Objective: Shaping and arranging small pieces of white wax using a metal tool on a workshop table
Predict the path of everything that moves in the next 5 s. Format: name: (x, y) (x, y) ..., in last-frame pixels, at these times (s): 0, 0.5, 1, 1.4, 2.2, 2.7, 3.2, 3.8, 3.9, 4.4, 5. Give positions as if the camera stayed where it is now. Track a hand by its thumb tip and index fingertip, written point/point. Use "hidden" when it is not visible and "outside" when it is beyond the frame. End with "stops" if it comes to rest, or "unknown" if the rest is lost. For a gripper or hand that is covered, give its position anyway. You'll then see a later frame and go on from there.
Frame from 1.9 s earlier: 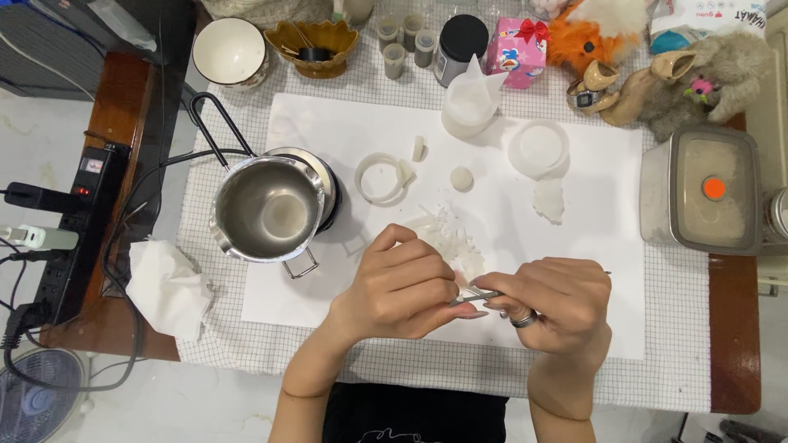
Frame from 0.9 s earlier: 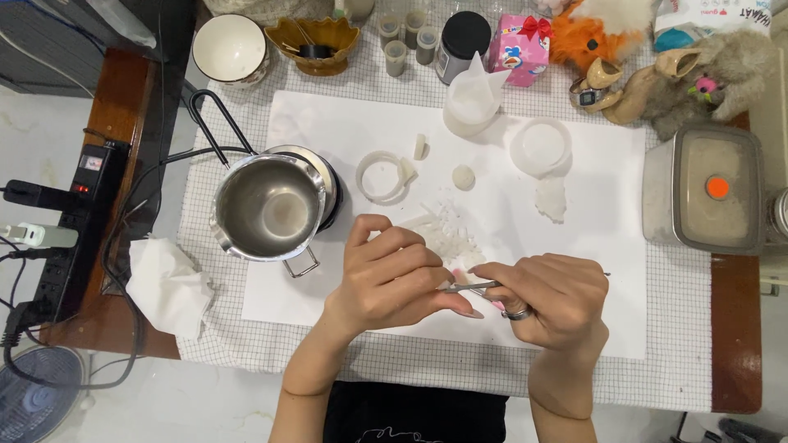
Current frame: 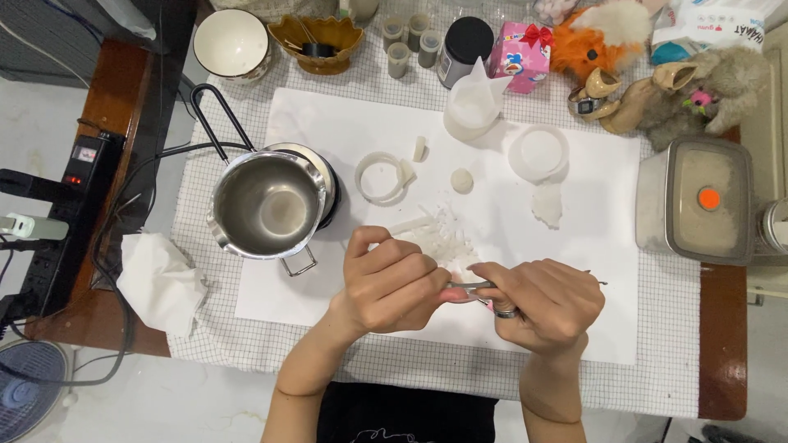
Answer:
metal sculpting tool: (479, 285) (475, 267) (477, 275) (481, 278) (478, 282) (481, 277) (486, 288) (488, 276) (484, 276) (482, 277) (478, 282)
small white wax piece: hidden hidden (445, 272) (453, 277) (449, 277) (451, 274) (459, 286) (443, 262) (444, 268) (449, 272) (449, 278)
left hand: (464, 288)/(441, 282) (457, 267)/(439, 262) (468, 288)/(450, 265) (478, 289)/(444, 269) (472, 288)/(436, 270) (475, 281)/(439, 272) (477, 282)/(448, 287) (470, 283)/(453, 254) (474, 290)/(458, 252) (476, 287)/(463, 254) (466, 282)/(451, 266)
right hand: (478, 286)/(478, 271) (476, 268)/(471, 254) (482, 273)/(478, 259) (493, 285)/(485, 267) (492, 285)/(478, 275) (487, 283)/(480, 268) (485, 291)/(489, 277) (500, 273)/(486, 256) (493, 278)/(481, 257) (492, 283)/(479, 258) (484, 276)/(478, 263)

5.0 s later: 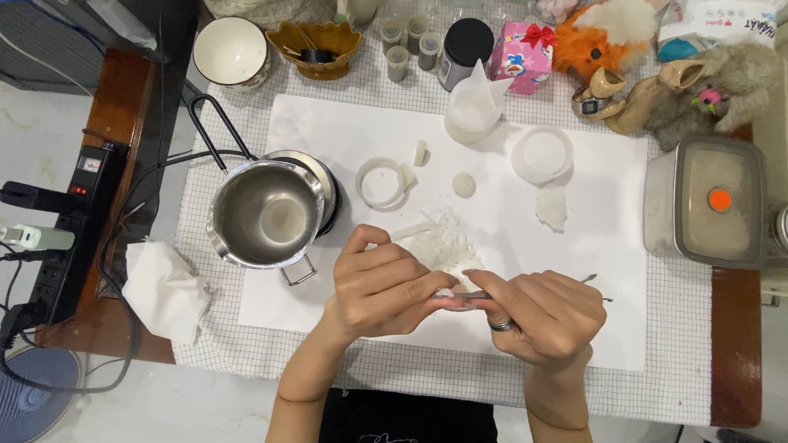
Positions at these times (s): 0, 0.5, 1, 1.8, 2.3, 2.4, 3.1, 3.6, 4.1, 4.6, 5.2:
metal sculpting tool: (475, 295) (482, 295) (482, 297) (481, 303) (490, 310) (489, 310) (486, 314) (485, 323) (488, 310) (486, 315) (490, 303)
small white wax piece: (445, 293) (451, 290) (452, 293) (447, 303) (457, 310) (457, 310) (451, 314) (451, 310) (452, 307) (449, 312) (455, 301)
left hand: (462, 297)/(447, 280) (468, 296)/(453, 284) (475, 309)/(465, 272) (450, 308)/(460, 287) (459, 322)/(470, 286) (471, 320)/(467, 285) (474, 318)/(440, 310) (463, 326)/(434, 321) (471, 318)/(450, 308) (471, 334)/(453, 309) (476, 312)/(445, 306)
right hand: (481, 290)/(475, 275) (534, 295)/(483, 271) (488, 305)/(479, 280) (484, 310)/(479, 286) (487, 317)/(484, 288) (491, 318)/(485, 289) (494, 311)/(489, 295) (489, 313)/(488, 304) (508, 292)/(491, 292) (490, 320)/(486, 295) (499, 301)/(492, 283)

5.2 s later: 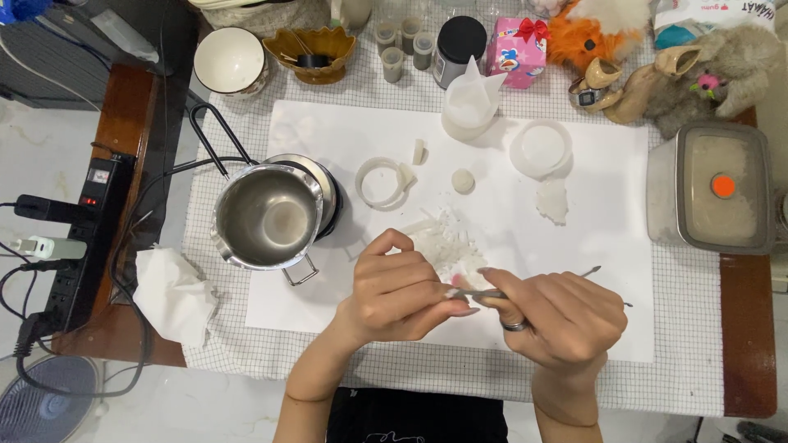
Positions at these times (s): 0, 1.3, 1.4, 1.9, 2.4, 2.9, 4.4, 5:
metal sculpting tool: (488, 294) (488, 304) (490, 300) (504, 270) (543, 256) (538, 253) (514, 257) (498, 273)
small white wax piece: (452, 293) (450, 306) (453, 301) (469, 262) hidden hidden hidden hidden
short white wax strip: hidden hidden hidden hidden hidden hidden (463, 247) (472, 268)
left hand: (473, 302)/(443, 298) (473, 328)/(458, 292) (467, 303)/(461, 287) (461, 252)/(466, 253) (424, 247)/(418, 231) (409, 210)/(416, 212) (452, 242)/(475, 232) (474, 262)/(485, 264)
right hand: (496, 291)/(490, 275) (481, 308)/(488, 285) (489, 307)/(493, 283) (509, 266)/(513, 259) (558, 245)/(547, 248) (544, 245)/(540, 243) (521, 256)/(514, 239) (485, 273)/(485, 267)

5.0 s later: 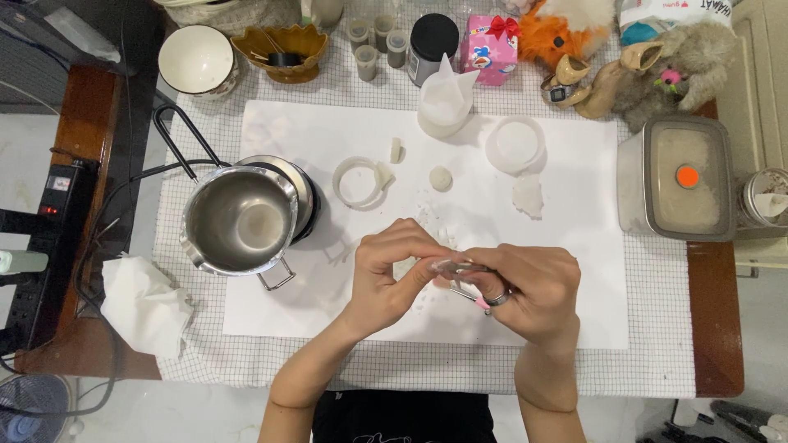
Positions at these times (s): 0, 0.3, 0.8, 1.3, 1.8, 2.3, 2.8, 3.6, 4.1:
metal sculpting tool: (474, 268) (482, 261) (471, 261) (455, 261) (454, 266) (460, 274) (462, 266) stops
short white wax strip: (448, 265) (463, 266) (445, 266) (424, 259) (434, 261) (442, 266) (446, 257) (450, 256) (443, 255)
left hand: (450, 259)/(461, 260) (463, 270)/(467, 253) (441, 277)/(457, 248) (410, 259)/(438, 243) (425, 265)/(443, 249) (426, 272)/(448, 252) (428, 266)/(453, 247) (429, 274)/(431, 266) (421, 272)/(429, 264)
right hand: (462, 268)/(462, 263) (468, 259)/(467, 257) (477, 269)/(460, 269) (478, 267)/(459, 257) (470, 267)/(465, 263) (477, 275)/(468, 268) (478, 262)/(467, 263) stops

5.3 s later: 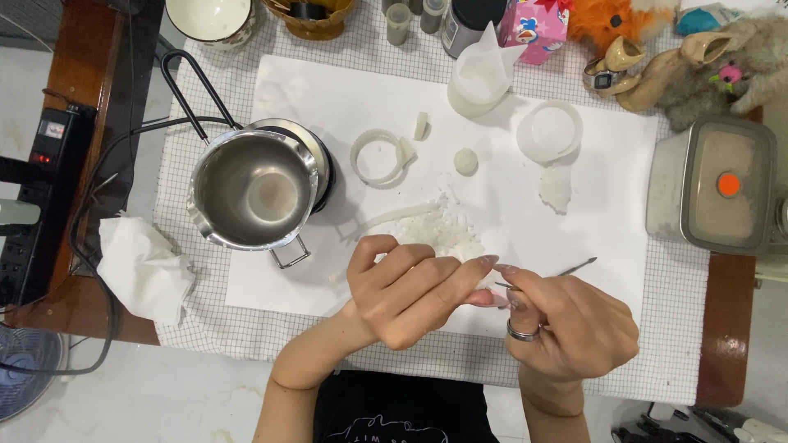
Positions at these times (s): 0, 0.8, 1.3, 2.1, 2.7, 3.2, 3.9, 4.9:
metal sculpting tool: (507, 285) (504, 290) (501, 292) (493, 294) (490, 302) (511, 292) (514, 296) (494, 304)
short white wax strip: (489, 279) (489, 287) (486, 288) (484, 289) (484, 295) (490, 293) (482, 295) (482, 305)
left hand: (490, 298)/(489, 258) (489, 297)/(486, 267) (489, 300)/(479, 271) (479, 292)/(476, 275) (475, 284)/(490, 272) (495, 292)/(496, 262) (505, 299)/(497, 257) (459, 266)/(494, 268)
right hand: (529, 292)/(513, 272) (524, 295)/(506, 278) (545, 288)/(502, 279) (537, 293)/(499, 287) (536, 291)/(499, 289) (527, 289)/(512, 275) (541, 304)/(515, 274) (546, 304)/(502, 289)

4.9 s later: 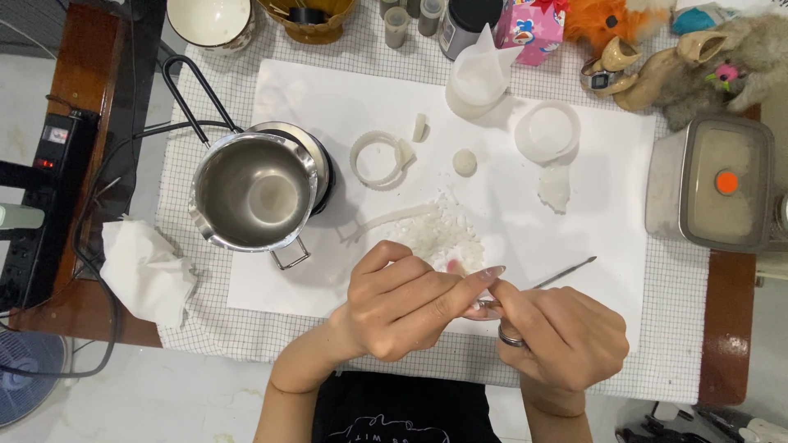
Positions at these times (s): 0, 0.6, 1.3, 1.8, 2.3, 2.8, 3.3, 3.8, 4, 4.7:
metal sculpting tool: (491, 304) (486, 316) (490, 306) (485, 280) (490, 284) (490, 286) (487, 285) (484, 283) (483, 284) (503, 283)
short white wax strip: (478, 304) (478, 317) (458, 270) (469, 269) (475, 274) (474, 273) (472, 271) (473, 271) (471, 273) (469, 278)
left hand: (455, 266)/(489, 268) (487, 309)/(501, 286) (449, 272)/(455, 272) (469, 269)/(447, 294) (472, 273)/(457, 295) (471, 271)/(451, 297) (468, 269)/(450, 295) (467, 268)/(444, 295) (466, 267)/(450, 296) (454, 274)/(449, 306)
right hand: (542, 303)/(499, 289) (514, 298)/(507, 313) (505, 311)/(486, 289) (494, 285)/(490, 266) (499, 289)/(495, 272) (504, 288)/(495, 273) (507, 292)/(495, 271) (500, 280)/(491, 270) (503, 278)/(489, 274) (514, 291)/(508, 270)

